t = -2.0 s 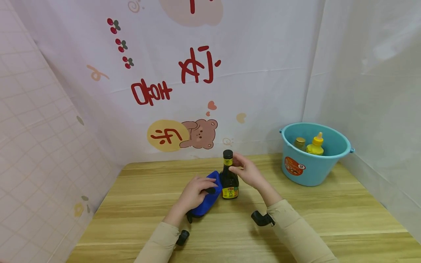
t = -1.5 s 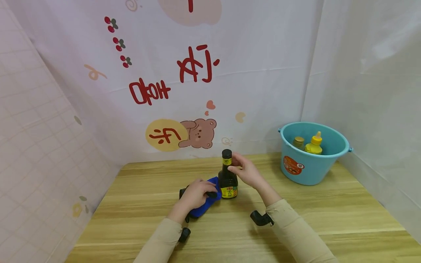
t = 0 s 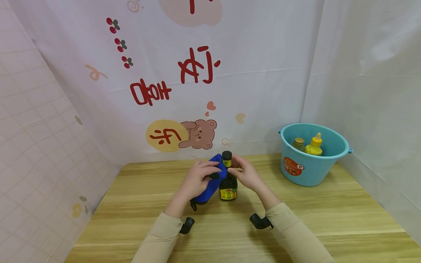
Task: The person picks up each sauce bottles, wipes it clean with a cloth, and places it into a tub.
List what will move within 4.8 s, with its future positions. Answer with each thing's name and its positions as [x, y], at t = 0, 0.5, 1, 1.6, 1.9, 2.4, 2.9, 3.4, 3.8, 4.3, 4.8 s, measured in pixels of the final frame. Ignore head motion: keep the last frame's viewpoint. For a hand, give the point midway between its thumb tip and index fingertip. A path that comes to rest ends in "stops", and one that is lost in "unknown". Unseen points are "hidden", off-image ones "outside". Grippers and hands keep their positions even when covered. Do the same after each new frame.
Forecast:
blue cleaning cloth: [210, 183] [209, 190] [207, 193] [205, 195] [204, 199] [204, 202] [204, 201] [203, 201] [200, 199] [199, 194] [200, 194]
left hand: [217, 175] [216, 182] [214, 185] [212, 189] [212, 192] [213, 196] [215, 198] [214, 198] [208, 192] [202, 185] [203, 185]

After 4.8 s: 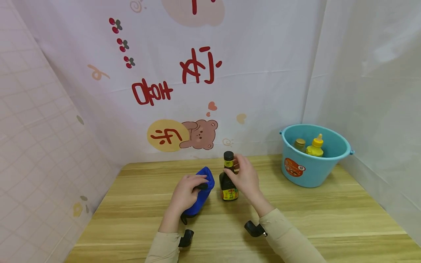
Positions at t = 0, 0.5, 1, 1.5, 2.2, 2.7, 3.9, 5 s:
blue cleaning cloth: [201, 194] [201, 192] [204, 185] [209, 179] [210, 186] [208, 190] [205, 196] [201, 198]
left hand: [204, 186] [205, 183] [209, 175] [215, 170] [217, 178] [215, 182] [211, 190] [207, 193]

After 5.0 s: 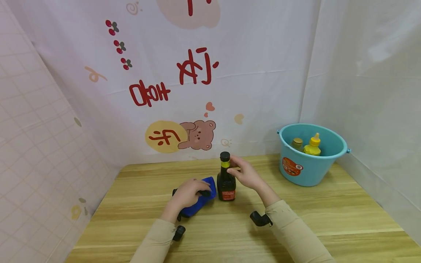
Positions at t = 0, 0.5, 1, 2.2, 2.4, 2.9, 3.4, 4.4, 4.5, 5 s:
blue cleaning cloth: [199, 199] [202, 181] [208, 180] [208, 188] [206, 190] [205, 193] [204, 195] [203, 202] stops
left hand: [206, 193] [207, 172] [214, 171] [214, 181] [213, 183] [212, 187] [210, 190] [211, 197] [211, 197] [208, 195]

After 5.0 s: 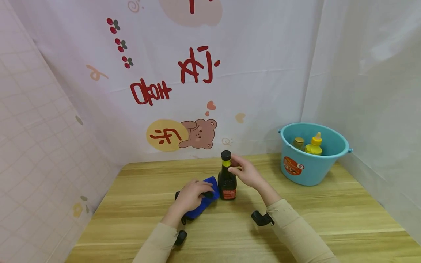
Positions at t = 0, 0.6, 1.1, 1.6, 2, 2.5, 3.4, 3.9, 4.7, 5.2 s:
dark soy sauce bottle: [228, 180] [228, 182] [227, 181] [227, 181] [227, 181] [227, 181] [239, 171] [266, 150] [316, 123] [322, 130]
blue cleaning cloth: [202, 199] [200, 196] [199, 194] [201, 188] [205, 186] [204, 188] [206, 187] [205, 187] [189, 189] [183, 189]
left hand: [209, 194] [204, 187] [202, 184] [204, 178] [207, 176] [206, 178] [208, 177] [207, 178] [192, 180] [186, 182]
right hand: [227, 163] [227, 164] [227, 160] [224, 157] [224, 160] [225, 159] [244, 146] [275, 122] [329, 89] [335, 99]

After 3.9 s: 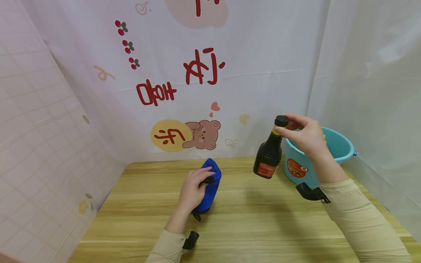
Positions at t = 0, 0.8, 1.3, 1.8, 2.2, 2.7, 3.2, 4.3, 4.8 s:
dark soy sauce bottle: [270, 151] [320, 125] [326, 132] [324, 146] [322, 152] stops
blue cleaning cloth: [209, 188] [192, 189] [186, 189] [185, 190] [186, 191] [188, 190] [188, 191] [191, 191] [195, 189]
left hand: [211, 178] [195, 181] [190, 182] [189, 182] [189, 183] [191, 183] [191, 184] [195, 184] [200, 183]
right hand: [280, 123] [334, 92] [340, 102] [332, 125] [329, 135] [328, 144] [328, 144] [335, 138] [321, 144]

